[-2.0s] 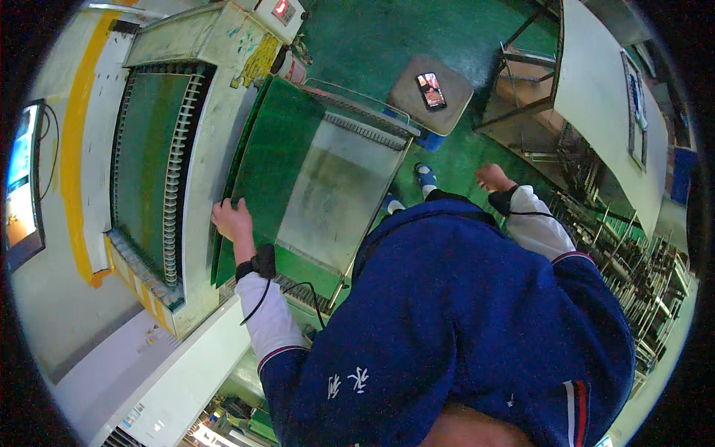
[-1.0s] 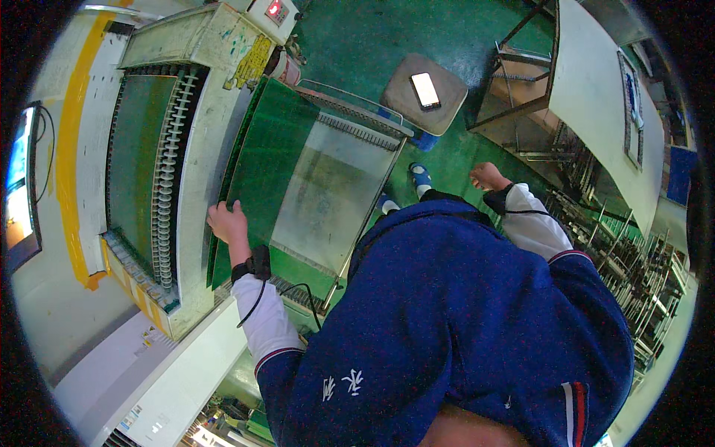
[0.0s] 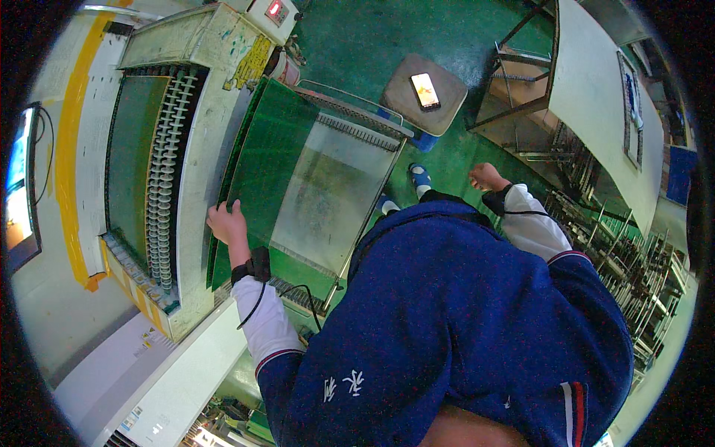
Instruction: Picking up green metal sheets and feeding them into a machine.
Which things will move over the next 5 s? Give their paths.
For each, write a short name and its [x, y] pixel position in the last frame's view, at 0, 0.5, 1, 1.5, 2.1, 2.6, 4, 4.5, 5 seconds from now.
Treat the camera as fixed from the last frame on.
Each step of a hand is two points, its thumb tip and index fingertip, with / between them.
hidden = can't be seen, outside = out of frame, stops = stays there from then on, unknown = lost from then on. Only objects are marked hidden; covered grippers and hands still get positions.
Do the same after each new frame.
green sheet: [266, 170] [251, 176] [129, 196] [190, 200] [206, 186] [195, 192] [183, 179] [179, 179] [176, 180]
left hand: [236, 203]/[225, 204] [214, 216]/[203, 215] [130, 311]/[127, 304] [182, 308]/[178, 294] [209, 283]/[207, 271] [210, 273]/[210, 263] [198, 225]/[204, 217] [195, 221]/[202, 213] [194, 219]/[203, 209]
right hand: [470, 174]/[473, 178] [468, 169]/[472, 172] [455, 163]/[460, 165] [452, 151]/[455, 156] [459, 154]/[459, 159] [463, 148]/[464, 153] [465, 163]/[466, 167] stops

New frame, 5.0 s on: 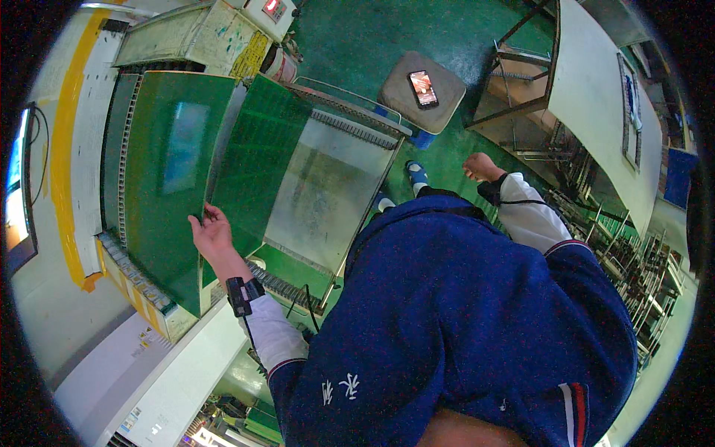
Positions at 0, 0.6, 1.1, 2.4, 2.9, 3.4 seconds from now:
green sheet: [172, 179] [169, 177] [164, 179] [155, 179] [144, 187] [137, 173]
left hand: [190, 218]/[199, 208] [187, 216]/[199, 207] [183, 213]/[192, 203] [174, 207]/[182, 201] [176, 220]/[181, 217] [173, 206]/[159, 207]

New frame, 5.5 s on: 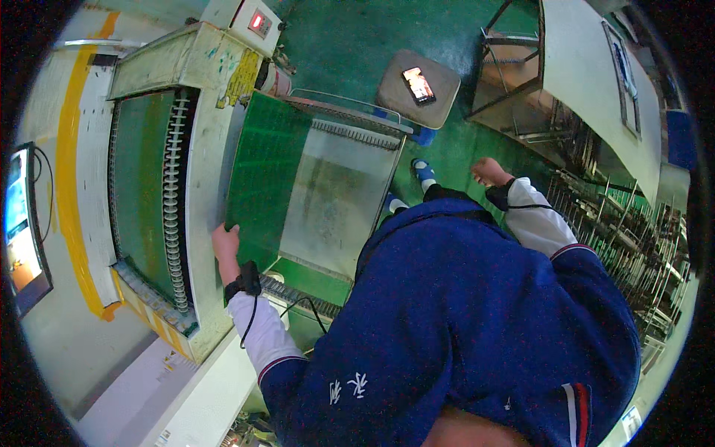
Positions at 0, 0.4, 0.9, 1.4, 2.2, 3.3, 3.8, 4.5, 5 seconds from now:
green sheet: [264, 179] [267, 178] [266, 178] [267, 178] [265, 178] [265, 178] [265, 178] [265, 178] [237, 186]
left hand: [236, 227]/[230, 224] [240, 227]/[232, 223] [240, 227]/[233, 225] [241, 226]/[231, 224] [240, 227]/[231, 226] [240, 227]/[230, 227] [240, 227]/[233, 227] [240, 226]/[234, 228] [207, 238]/[201, 239]

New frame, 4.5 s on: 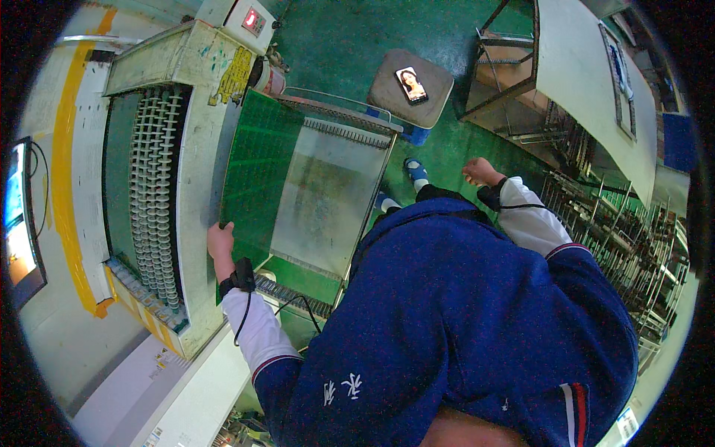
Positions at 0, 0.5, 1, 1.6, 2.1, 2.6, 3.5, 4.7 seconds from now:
green sheet: [256, 177] [226, 182] [132, 246] [199, 197] [175, 186] [158, 200] [149, 194] [129, 196]
left hand: [231, 224]/[224, 226] [197, 235]/[191, 236] [164, 339]/[168, 328] [222, 282]/[222, 267] [197, 256]/[196, 245] [188, 229]/[190, 219] [175, 209]/[189, 197] [164, 204]/[162, 205]
right hand: [464, 171]/[466, 175] [463, 167]/[466, 169] [442, 153]/[446, 152] [455, 141]/[458, 139] [451, 150]/[455, 154] [460, 146]/[463, 151] [460, 158]/[466, 157] [465, 153]/[467, 157]

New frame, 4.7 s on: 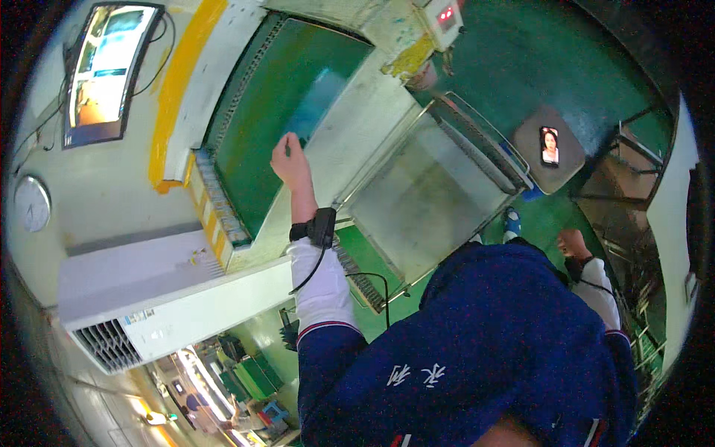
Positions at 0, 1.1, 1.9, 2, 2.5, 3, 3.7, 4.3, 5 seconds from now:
green sheet: [277, 112] [300, 103] [300, 103] [300, 103] [300, 103] [300, 103] hidden hidden hidden
slotted metal rack: [420, 201] [420, 201] [437, 198] [437, 199] [435, 198] [434, 197] [416, 210] [422, 192] [428, 184]
left hand: [297, 134]/[292, 133] [345, 183]/[341, 184] [400, 289]/[398, 297] [400, 290]/[401, 298] [400, 293]/[407, 297] [403, 294]/[409, 302] [373, 284]/[370, 285] [338, 208]/[333, 213] [334, 202]/[333, 209]
right hand: [564, 234]/[564, 239] [524, 194]/[530, 202] [521, 176]/[528, 181] [519, 175]/[527, 181] [516, 167]/[526, 171] [509, 170]/[521, 167] [506, 175]/[519, 167] stops

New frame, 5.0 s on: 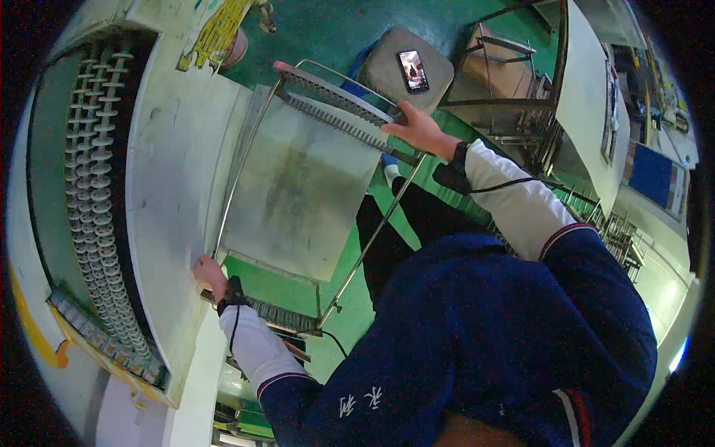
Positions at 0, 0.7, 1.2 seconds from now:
left hand: [202, 257]/[206, 263] [204, 258]/[208, 262] [247, 307]/[244, 316]

